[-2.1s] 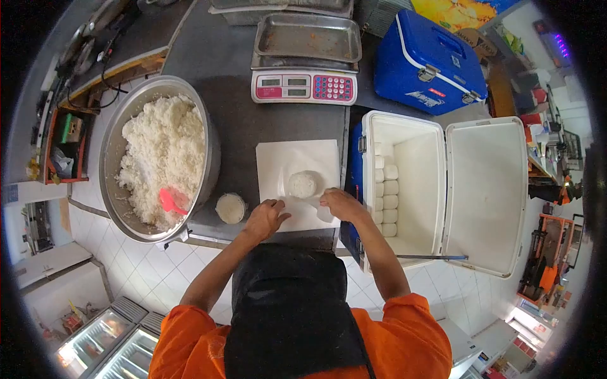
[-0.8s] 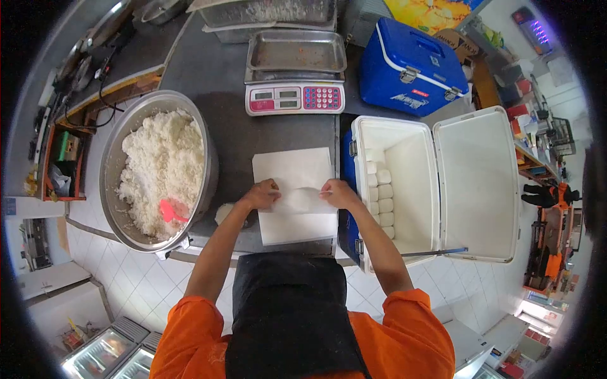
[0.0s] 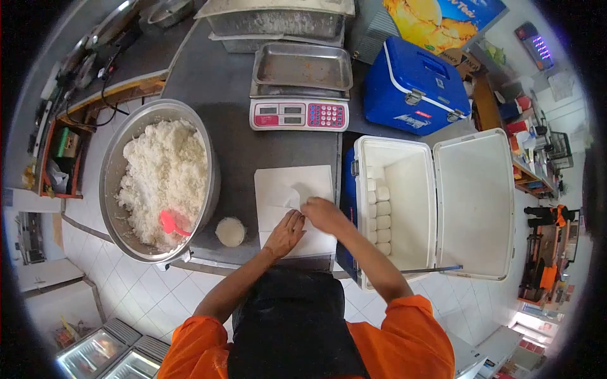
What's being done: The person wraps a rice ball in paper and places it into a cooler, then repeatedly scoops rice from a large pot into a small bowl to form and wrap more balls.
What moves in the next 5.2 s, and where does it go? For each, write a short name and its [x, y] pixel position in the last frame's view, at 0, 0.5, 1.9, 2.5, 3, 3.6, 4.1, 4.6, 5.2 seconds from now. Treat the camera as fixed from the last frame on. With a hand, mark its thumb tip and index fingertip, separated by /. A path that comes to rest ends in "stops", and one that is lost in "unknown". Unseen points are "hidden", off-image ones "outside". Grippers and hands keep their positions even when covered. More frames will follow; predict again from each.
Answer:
white wrapping paper: [295, 202] [296, 214] [301, 217] [297, 217] [330, 227] [385, 175] [380, 182] stops
rice ball: hidden hidden [301, 217] [297, 217] [330, 227] [385, 175] [380, 182] [379, 183] hidden
left hand: [303, 231]/[302, 218] [273, 216]/[279, 206] [284, 219]/[288, 210] [286, 240]/[284, 216] [326, 216]/[332, 223] [389, 246]/[384, 231] [388, 251]/[386, 240] [390, 251]/[388, 242] [238, 276]/[245, 276]
right hand: [308, 216]/[307, 213] [311, 229]/[309, 222] [315, 223]/[316, 215] [288, 224]/[311, 211] [326, 238]/[341, 216] [387, 179]/[382, 166] [381, 186]/[372, 176] [380, 187]/[375, 180] [292, 234]/[298, 207]

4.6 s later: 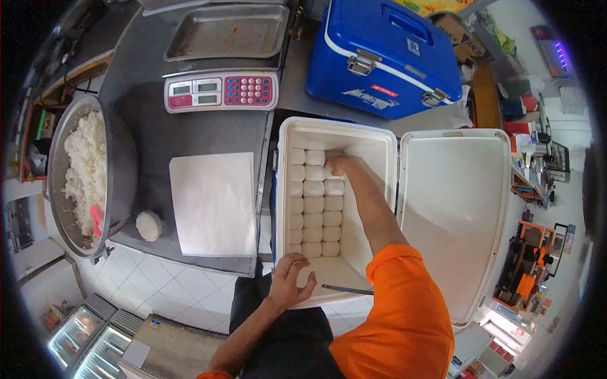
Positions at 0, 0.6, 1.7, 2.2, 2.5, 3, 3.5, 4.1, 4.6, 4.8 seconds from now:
pink rice paddle: [97, 219] [97, 219] [97, 219] [97, 219] [96, 220] [96, 189] [100, 215] [87, 206] [113, 217] [103, 217]
small bowl: [150, 226] [150, 226] [213, 202] [145, 275] [119, 276] [79, 247] [77, 244] [77, 249] stops
white wrapping paper: [334, 171] [318, 182] [318, 182] hidden hidden hidden hidden hidden hidden hidden
left hand: [311, 273]/[307, 263] [158, 271]/[167, 271] [225, 220]/[221, 200] [133, 272]/[137, 260] [105, 277]/[116, 267] [68, 252]/[76, 242] [66, 245]/[72, 236] stops
right hand: [334, 175]/[330, 166] [178, 247]/[179, 218] [235, 296]/[263, 289] [176, 272]/[179, 266] [86, 230]/[87, 224] [84, 208]/[88, 199] [87, 225]/[90, 222] [75, 216]/[75, 207] [100, 223]/[104, 226] [90, 222]/[94, 226]

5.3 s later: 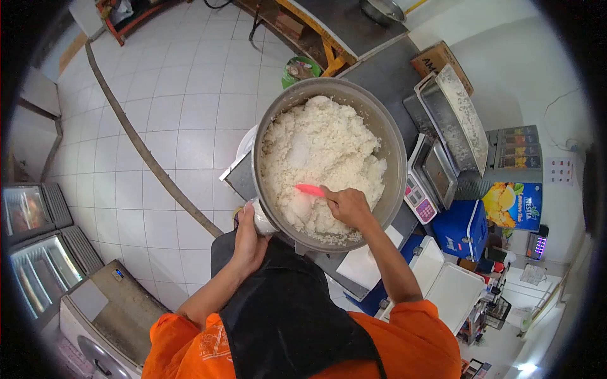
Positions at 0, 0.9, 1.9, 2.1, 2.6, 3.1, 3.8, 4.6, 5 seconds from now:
pink rice paddle: [312, 190] [343, 184] [351, 186] [307, 202] [339, 208] [338, 175] [351, 180] [321, 216] [321, 216]
small bowl: [262, 218] [299, 189] [316, 169] [279, 153] [279, 172] [328, 175] [326, 185] [359, 262] [344, 242]
rice ball: hidden hidden [318, 168] [279, 151] [279, 170] [328, 173] [326, 184] [360, 261] [343, 243]
left hand: [247, 204]/[262, 200] [287, 174]/[302, 169] [308, 154]/[326, 154] [265, 140]/[287, 135] [263, 157]/[283, 152] [322, 158]/[337, 162] [323, 165]/[338, 169] [350, 275]/[347, 290] [348, 273]/[342, 269]
right hand: [332, 197]/[327, 185] [354, 189]/[343, 185] [369, 205]/[364, 204] [329, 212]/[328, 209] [360, 214]/[351, 212] [355, 204]/[357, 193] [372, 200]/[369, 204] [348, 265]/[386, 263] [374, 271]/[383, 268]

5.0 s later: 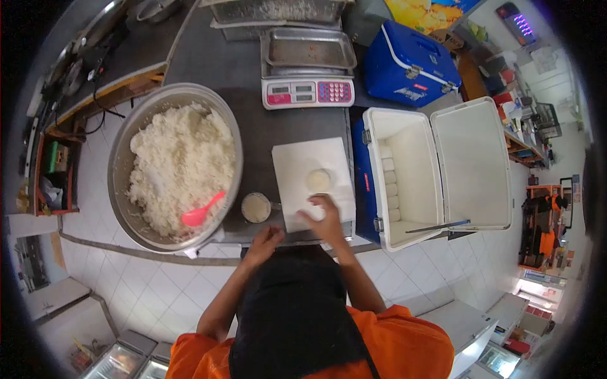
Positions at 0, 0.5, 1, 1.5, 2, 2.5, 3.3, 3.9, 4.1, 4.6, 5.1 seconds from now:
white wrapping paper: [313, 183] [315, 180] [314, 176] [315, 174] [314, 171] [313, 169] [318, 178] [320, 184] stops
left hand: [281, 233]/[280, 232] [318, 217]/[309, 205] [309, 215]/[300, 206] [300, 175]/[294, 173] [328, 193]/[327, 179] [327, 194]/[322, 176] [308, 171]/[312, 159] [310, 196]/[310, 188] [309, 201]/[309, 192] [303, 178]/[302, 159] [310, 195]/[309, 181]
right hand: [299, 214]/[311, 201] [337, 205]/[341, 203] [339, 196]/[340, 197] [337, 183]/[338, 173] [329, 159]/[329, 155] [315, 162]/[318, 151] [331, 192]/[328, 184] [330, 198]/[331, 190] [334, 201]/[336, 190] [336, 174]/[342, 171] [330, 199]/[334, 177]

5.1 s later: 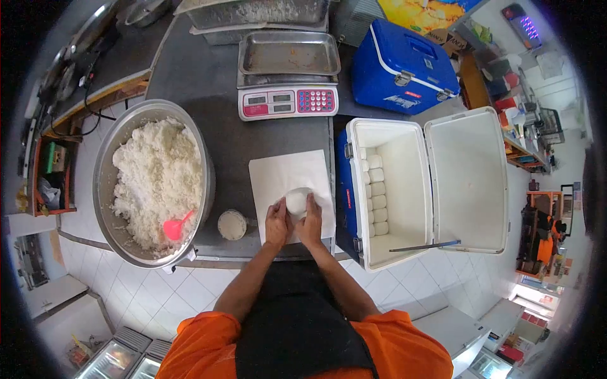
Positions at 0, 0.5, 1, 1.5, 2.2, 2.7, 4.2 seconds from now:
white wrapping paper: [298, 202] [299, 200] [365, 207] [392, 145] [376, 150] stops
rice ball: [298, 202] [299, 200] [365, 207] [392, 145] [376, 150] stops
left hand: [286, 212]/[285, 198] [292, 223]/[286, 199] [362, 200]/[366, 202] [384, 166]/[378, 159] [384, 165]/[376, 154] [387, 165]/[377, 153] [405, 199]/[409, 187]
right hand: [308, 216]/[311, 194] [292, 204]/[307, 192] [368, 216]/[378, 195] [396, 149]/[397, 137] [380, 152]/[379, 144] [378, 154]/[373, 146] [446, 207]/[443, 202]

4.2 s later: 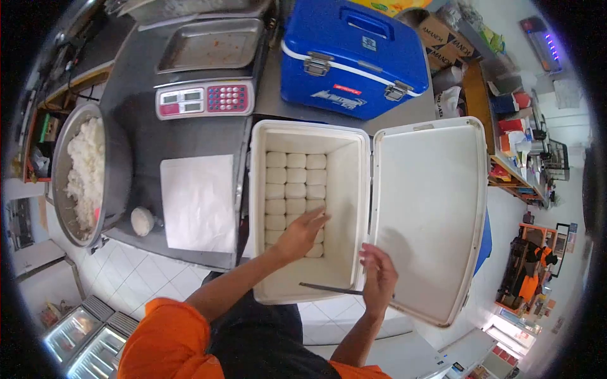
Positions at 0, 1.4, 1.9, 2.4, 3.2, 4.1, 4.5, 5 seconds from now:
pink rice paddle: [97, 214] [97, 214] [97, 214] [94, 221] [79, 174] [83, 204] [83, 205] [103, 214]
small bowl: [143, 221] [190, 203] [153, 240] [107, 266] [82, 236] [85, 233] stops
rice ball: [141, 221] [187, 205] [197, 205] stops
left hand: [319, 230]/[326, 215] [191, 215]/[181, 196] [146, 245]/[149, 237] [91, 267]/[100, 259] [64, 236]/[73, 232] [69, 232]/[78, 230] stops
right hand: [364, 257]/[363, 248] [203, 281]/[227, 269] [202, 276]/[209, 270] [84, 215]/[87, 213] [67, 186]/[74, 176] [72, 214]/[77, 207] [71, 214]/[77, 212] [93, 213]/[96, 217]

